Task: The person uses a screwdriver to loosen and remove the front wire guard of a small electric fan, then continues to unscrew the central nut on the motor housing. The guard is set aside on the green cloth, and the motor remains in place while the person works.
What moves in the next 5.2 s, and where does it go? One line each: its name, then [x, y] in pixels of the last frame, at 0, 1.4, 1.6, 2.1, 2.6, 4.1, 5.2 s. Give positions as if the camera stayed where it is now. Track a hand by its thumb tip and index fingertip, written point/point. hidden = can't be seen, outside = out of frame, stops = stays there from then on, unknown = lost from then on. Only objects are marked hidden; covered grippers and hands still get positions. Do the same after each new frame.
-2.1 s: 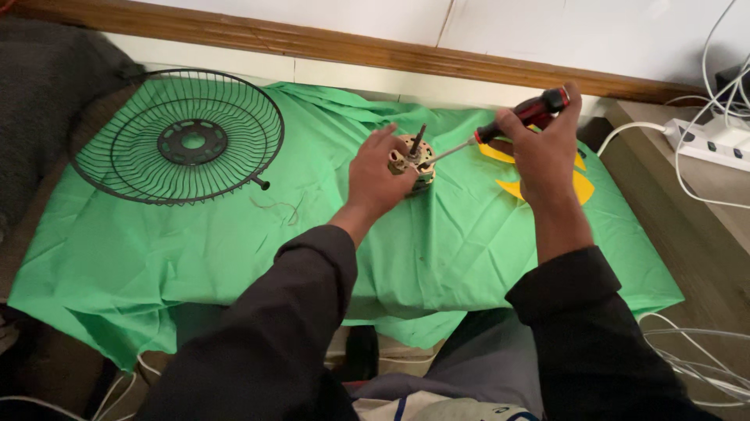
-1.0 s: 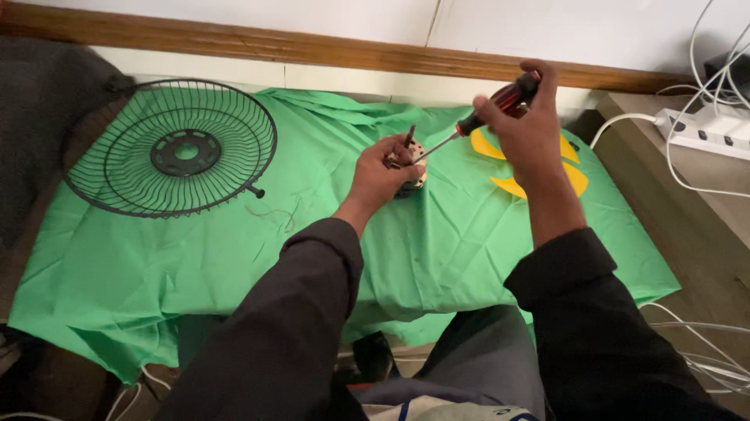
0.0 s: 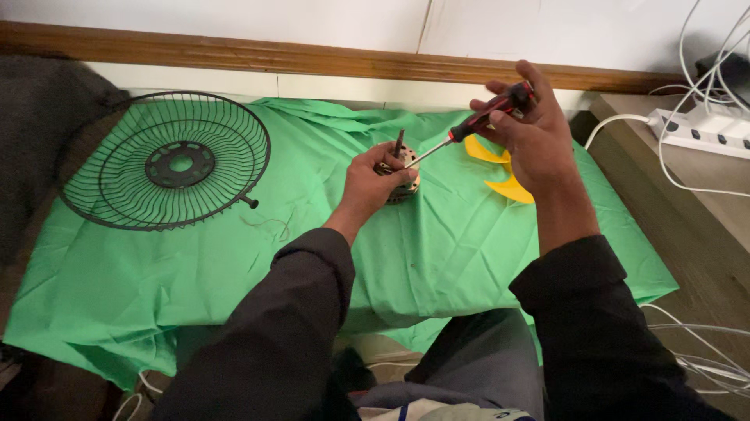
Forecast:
red and black screwdriver: [468, 127] [453, 123] [455, 129] [459, 129] [457, 130] [448, 119] [442, 121]
left hand: [413, 173]/[401, 160] [404, 184]/[390, 171] [407, 187]/[392, 172] [406, 183]/[396, 171] [404, 180]/[394, 169] [399, 177]/[380, 140] [396, 177]/[381, 138]
right hand: [494, 115]/[520, 71] [475, 116]/[497, 59] [461, 103]/[495, 67] [464, 100]/[502, 68] [465, 105]/[474, 100] [433, 119]/[456, 95] [444, 127]/[454, 104]

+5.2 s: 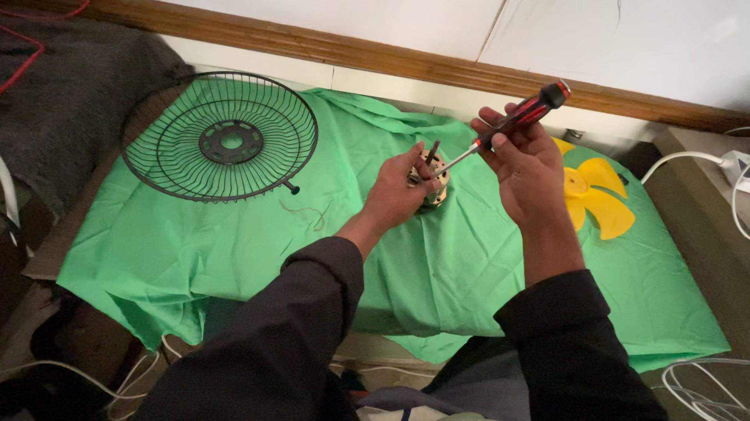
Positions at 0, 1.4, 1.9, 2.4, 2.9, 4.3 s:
left hand: [437, 184]/[426, 143] [441, 184]/[428, 145] [439, 183]/[428, 150] [442, 189]/[426, 169] stops
right hand: [496, 140]/[510, 116] [496, 137]/[506, 112] [485, 134]/[499, 111] [483, 129]/[500, 116] [487, 127]/[505, 117] [485, 135]/[487, 123]

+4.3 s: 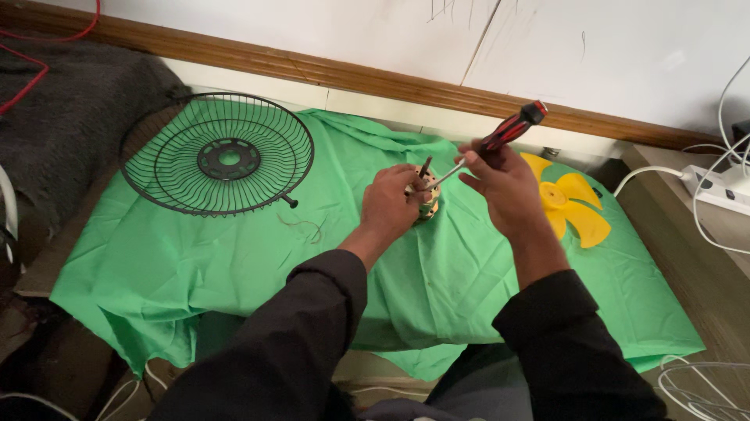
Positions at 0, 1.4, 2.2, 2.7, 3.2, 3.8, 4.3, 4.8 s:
red and black screwdriver: [484, 150] [485, 152] [520, 117] [502, 91] [500, 166] [494, 176] [547, 94] [468, 101]
left hand: [427, 196]/[418, 189] [426, 179]/[424, 159] [430, 167]/[432, 160] [431, 172]/[431, 163] [435, 166]/[431, 159] [428, 153]/[434, 159] [424, 176]/[428, 162] [423, 176]/[428, 162]
right hand: [471, 155]/[472, 144] [509, 157]/[491, 152] [479, 142]/[513, 111] [457, 131]/[472, 112] [470, 176]/[466, 180] [465, 180]/[460, 181] [489, 118]/[507, 99] [440, 141]/[449, 131]

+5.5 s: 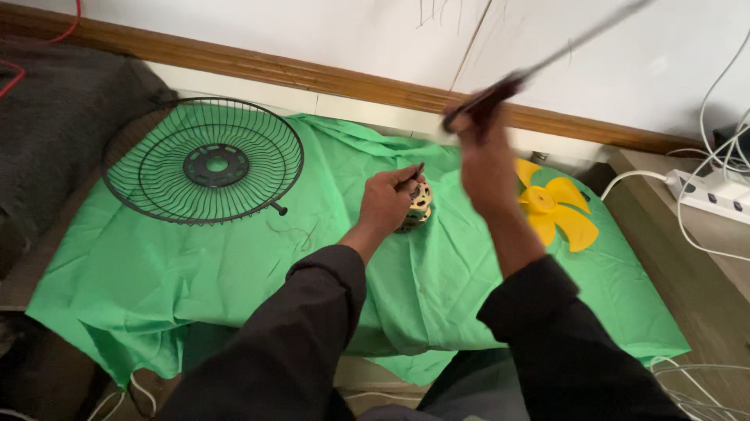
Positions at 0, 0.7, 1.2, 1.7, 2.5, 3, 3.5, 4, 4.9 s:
red and black screwdriver: [511, 84] [517, 96] [441, 137] [426, 152] [474, 181] [491, 167] [475, 174] [479, 170] [471, 161]
left hand: [413, 183]/[418, 167] [421, 222]/[410, 177] [419, 223]/[411, 183] [418, 223]/[407, 173] [424, 218]/[411, 178] [418, 209]/[414, 182] [409, 204]/[413, 182] [413, 209]/[410, 181] [424, 209]/[410, 203]
right hand: [460, 120]/[471, 102] [496, 160]/[501, 151] [434, 163]/[439, 146] [430, 180]/[446, 178] [495, 172]/[499, 171] [511, 161]/[520, 153] [484, 169]/[509, 146] [488, 164]/[514, 136] [465, 147]/[480, 139]

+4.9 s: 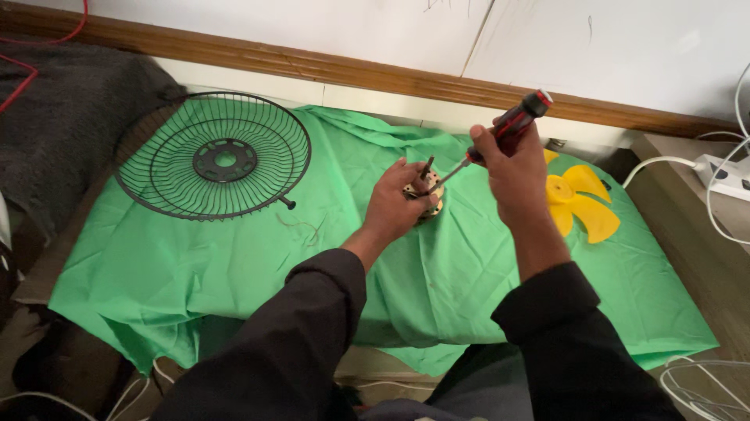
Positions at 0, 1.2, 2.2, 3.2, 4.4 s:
left hand: [435, 198]/[420, 193] [434, 200]/[423, 187] [438, 196]/[427, 187] [436, 196]/[424, 178] [436, 193]/[427, 185]
right hand: [477, 132]/[493, 123] [478, 127]/[489, 110] [480, 134]/[501, 122] [482, 133]/[503, 122] [495, 141]/[503, 123]

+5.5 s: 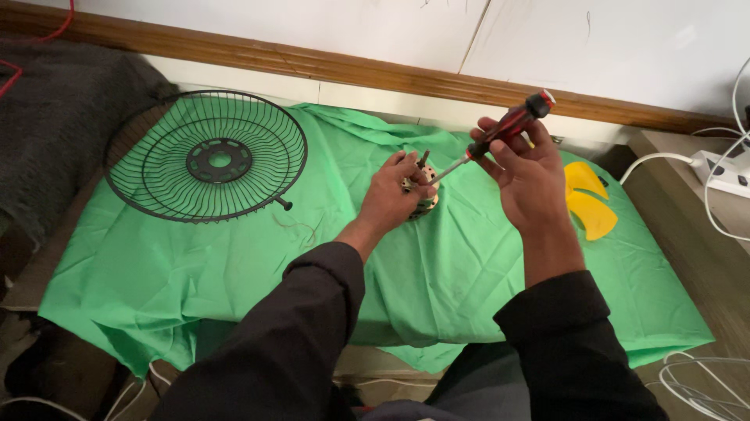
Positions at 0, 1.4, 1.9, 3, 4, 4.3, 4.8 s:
red and black screwdriver: [483, 145] [485, 150] [484, 150] [486, 151] [484, 154] [504, 155] [487, 158]
left hand: [431, 192]/[424, 183] [433, 194]/[420, 187] [435, 198]/[417, 189] [430, 194]/[418, 183] [430, 199]/[408, 171] [422, 193]/[402, 156] [423, 198]/[406, 169]
right hand: [497, 145]/[505, 123] [498, 142]/[510, 119] [501, 146]/[511, 120] [499, 143]/[518, 123] [493, 139]/[506, 134] [521, 137]/[526, 137] [495, 144]/[513, 131]

